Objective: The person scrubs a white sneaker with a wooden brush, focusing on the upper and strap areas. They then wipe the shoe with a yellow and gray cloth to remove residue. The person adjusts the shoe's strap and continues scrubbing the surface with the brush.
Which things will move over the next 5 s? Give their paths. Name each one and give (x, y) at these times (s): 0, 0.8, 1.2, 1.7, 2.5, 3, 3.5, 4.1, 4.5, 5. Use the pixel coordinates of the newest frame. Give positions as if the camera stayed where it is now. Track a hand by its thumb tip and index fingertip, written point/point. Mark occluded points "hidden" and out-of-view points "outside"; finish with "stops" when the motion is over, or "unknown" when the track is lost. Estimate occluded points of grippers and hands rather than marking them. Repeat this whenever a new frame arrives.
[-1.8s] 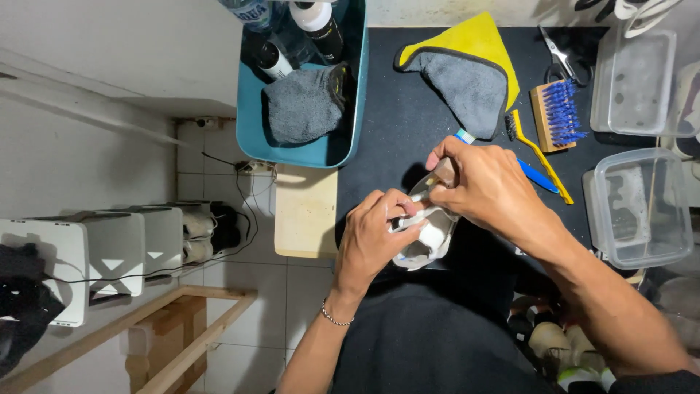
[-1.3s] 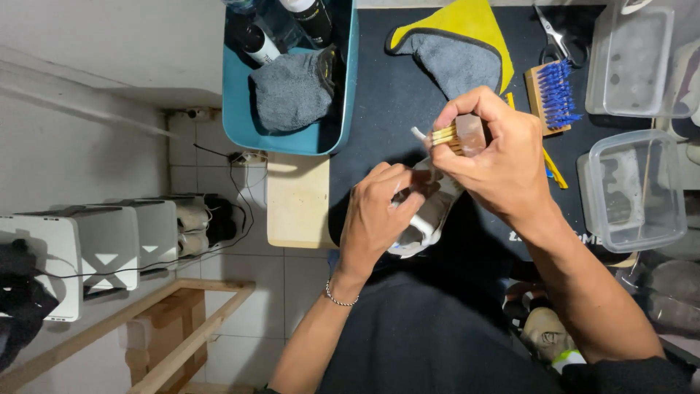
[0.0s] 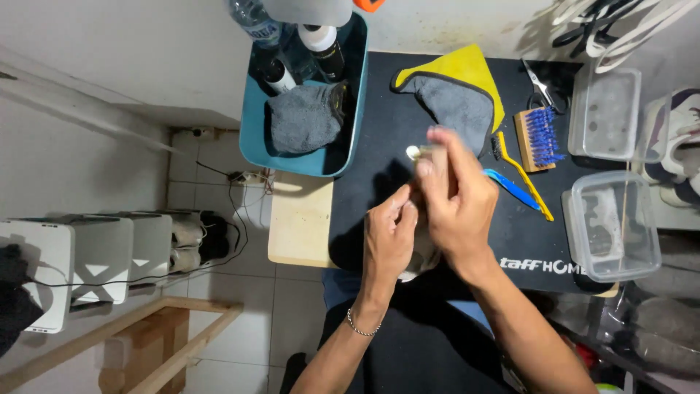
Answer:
small white sneaker with straps: (420, 239) (420, 232) (417, 222) (406, 222) (417, 221) (408, 233) (406, 229) (419, 221) (410, 221) (408, 218)
wooden brush with pale yellow bristles: (431, 166) (433, 154) (466, 122) (441, 210) (442, 135) (405, 159) (419, 154) (525, 211) (643, 238) (608, 219)
left hand: (410, 200)/(415, 175) (412, 194)/(417, 163) (421, 205)/(431, 179) (410, 187)/(406, 154) (408, 200)/(412, 168) (381, 181)/(384, 158) (376, 175)/(374, 149) (405, 239)/(394, 225) (408, 260)/(396, 267) (401, 241)/(388, 260)
right hand: (420, 164)/(435, 131) (427, 146)/(436, 114) (463, 101)/(470, 76) (441, 188)/(447, 155) (445, 113)/(453, 82) (393, 149)/(397, 123) (426, 128)/(423, 109) (545, 182)/(531, 162) (640, 234)/(693, 198) (596, 218)/(631, 185)

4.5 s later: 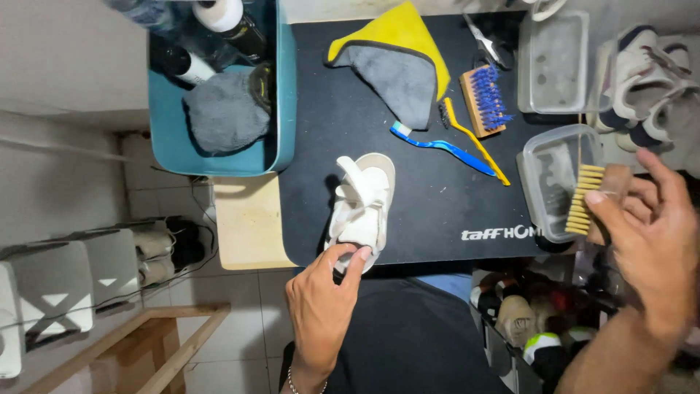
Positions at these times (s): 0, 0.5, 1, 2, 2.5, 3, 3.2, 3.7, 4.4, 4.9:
small white sneaker with straps: (362, 212) (360, 209) (355, 222) (347, 205) (348, 200) (344, 198) (340, 196) (329, 193) (330, 193) (334, 196)
wooden brush with pale yellow bristles: (597, 201) (564, 184) (424, 256) (377, 209) (382, 212) (358, 232) (354, 214) (340, 212) (375, 191) (362, 204)
left hand: (364, 254)/(353, 262) (356, 234)/(344, 256) (349, 233)/(342, 242) (349, 230)/(352, 206) (348, 200)/(345, 225) (328, 212)/(354, 218) (328, 220)/(351, 216) (318, 234)/(342, 229) (297, 222)/(309, 236) (342, 209)/(349, 220)
right hand: (594, 197)/(644, 154) (552, 185)/(585, 146) (423, 242)/(394, 225) (379, 218)/(354, 198) (355, 232)/(354, 210) (347, 233)/(364, 215) (341, 229)/(355, 212) (325, 221)/(339, 201) (346, 219)/(384, 184) (345, 224)/(362, 191)

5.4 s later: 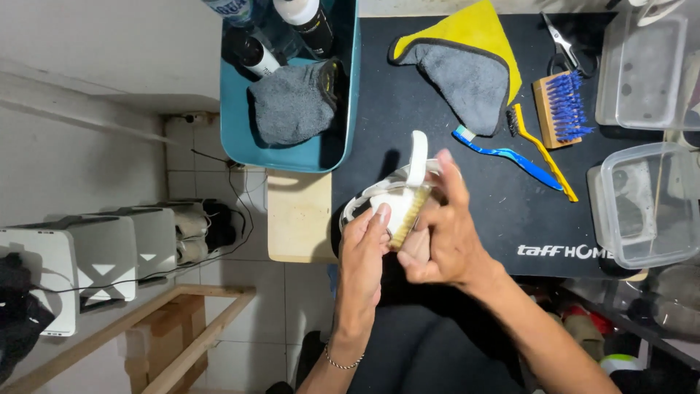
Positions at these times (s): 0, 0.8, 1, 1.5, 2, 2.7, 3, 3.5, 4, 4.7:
small white sneaker with straps: (392, 200) (391, 195) (390, 193) (391, 204) (398, 201) (403, 202) (376, 210) (379, 210) (387, 212) (412, 215)
wooden brush with pale yellow bristles: (416, 222) (411, 218) (409, 215) (452, 175) (490, 206) (414, 238) (388, 188) (398, 193) (402, 174) (459, 239)
left hand: (396, 203)/(397, 208) (384, 227)/(386, 223) (383, 219)/(383, 248) (371, 218)/(382, 234) (379, 219)/(389, 223) (387, 225)/(398, 204) (387, 227)/(401, 226) (392, 228)/(402, 245) (400, 232)/(407, 220) (402, 233)/(408, 222)
right hand: (397, 259)/(421, 223) (393, 227)/(418, 209) (393, 230)/(410, 215) (449, 179)/(470, 158) (500, 196)/(480, 192) (402, 233)/(408, 198) (391, 182)/(399, 150) (394, 196)/(405, 162) (407, 167)/(417, 133) (465, 231)/(473, 196)

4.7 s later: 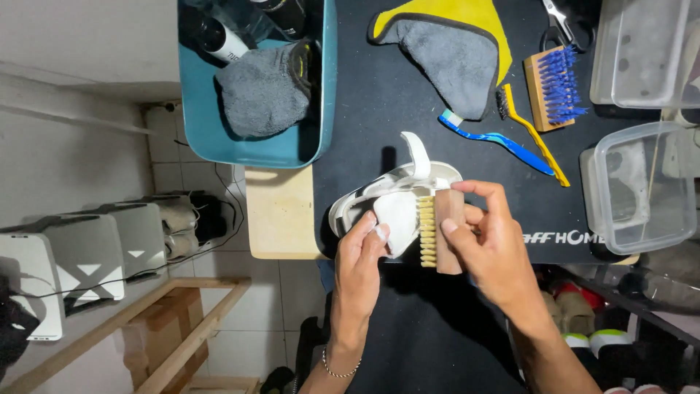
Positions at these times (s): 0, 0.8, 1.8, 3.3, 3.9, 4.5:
small white sneaker with straps: (394, 206) (388, 195) (380, 204) (389, 181) (389, 178) (400, 183)
wooden brush with pale yellow bristles: (442, 231) (439, 163) (421, 228) (412, 223) (423, 207) (469, 156)
left hand: (383, 226)/(391, 213) (381, 233)/(398, 217) (351, 275)/(368, 243) (372, 221)/(384, 209) (391, 225)/(404, 189) (376, 211)/(396, 176)
right hand: (448, 223)/(456, 185) (449, 146)/(461, 134) (423, 232)/(432, 208) (414, 218)/(421, 200) (442, 175)/(443, 160) (480, 138)/(499, 119)

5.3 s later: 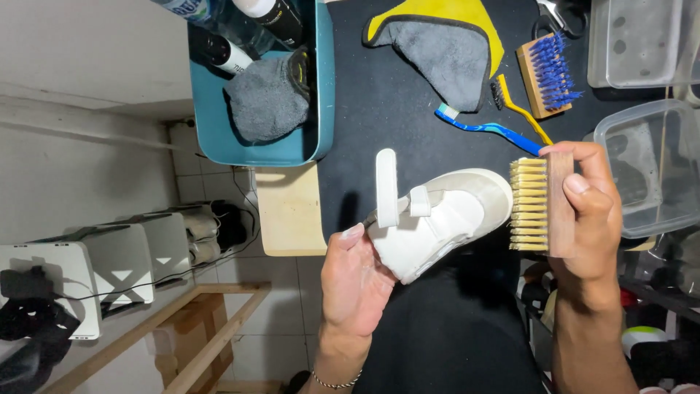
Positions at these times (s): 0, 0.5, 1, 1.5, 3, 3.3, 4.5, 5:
small white sneaker with straps: (437, 222) (416, 189) (409, 184) (406, 194) (366, 216) (380, 214) (352, 233) (372, 219)
wooden brush with pale yellow bristles: (541, 205) (452, 223) (420, 232) (435, 194) (482, 176) (477, 184) stops
yellow and gray cloth: (440, 46) (440, 46) (440, 46) (440, 46) (440, 46) (440, 46) (406, 177) (474, 196)
left hand: (359, 225)/(404, 202) (391, 218)/(404, 185) (405, 217)/(412, 203) (402, 222)/(413, 208) (323, 243)/(340, 206) (354, 260)/(360, 211) (377, 252)/(390, 230) (355, 250)/(351, 215)
right hand: (574, 183)/(548, 159) (471, 202)/(468, 183) (431, 194)/(448, 184) (452, 164)/(464, 156) (485, 202)/(493, 166) (473, 165)/(494, 131) (430, 248)/(415, 244) (563, 218)/(489, 172)

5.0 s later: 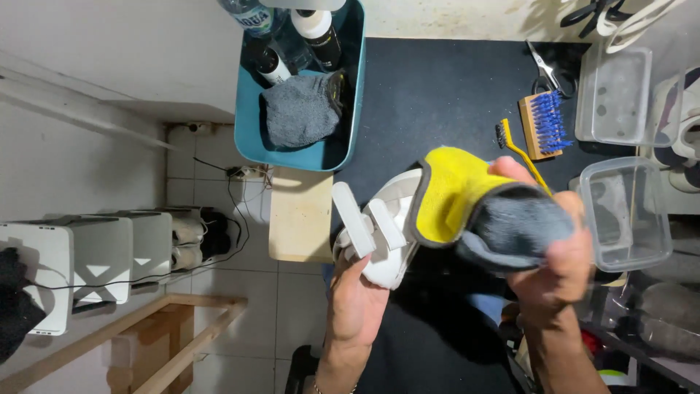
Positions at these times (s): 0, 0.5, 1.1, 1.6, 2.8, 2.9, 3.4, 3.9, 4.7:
small white sneaker with straps: (385, 228) (384, 235) (391, 219) (377, 212) (366, 223) (368, 220) (392, 202) (391, 199) (385, 195)
yellow and gray cloth: (487, 210) (428, 175) (490, 177) (423, 211) (424, 216) (418, 219) (509, 211) (451, 228) (424, 165)
left hand: (367, 254)/(365, 222) (379, 262)/(383, 246) (347, 242)/(370, 207) (355, 234)/(386, 214) (363, 243)/(381, 223) (358, 244)/(380, 228) (341, 237)/(375, 193) (396, 236)/(402, 225) (399, 185)/(399, 173)
right hand: (565, 232)/(501, 190) (421, 197)/(429, 189) (535, 187)/(528, 139) (397, 261)/(395, 245) (396, 284)/(392, 274) (407, 289)/(399, 279) (594, 227)/(568, 203) (415, 278)/(426, 290) (422, 198)/(421, 161)

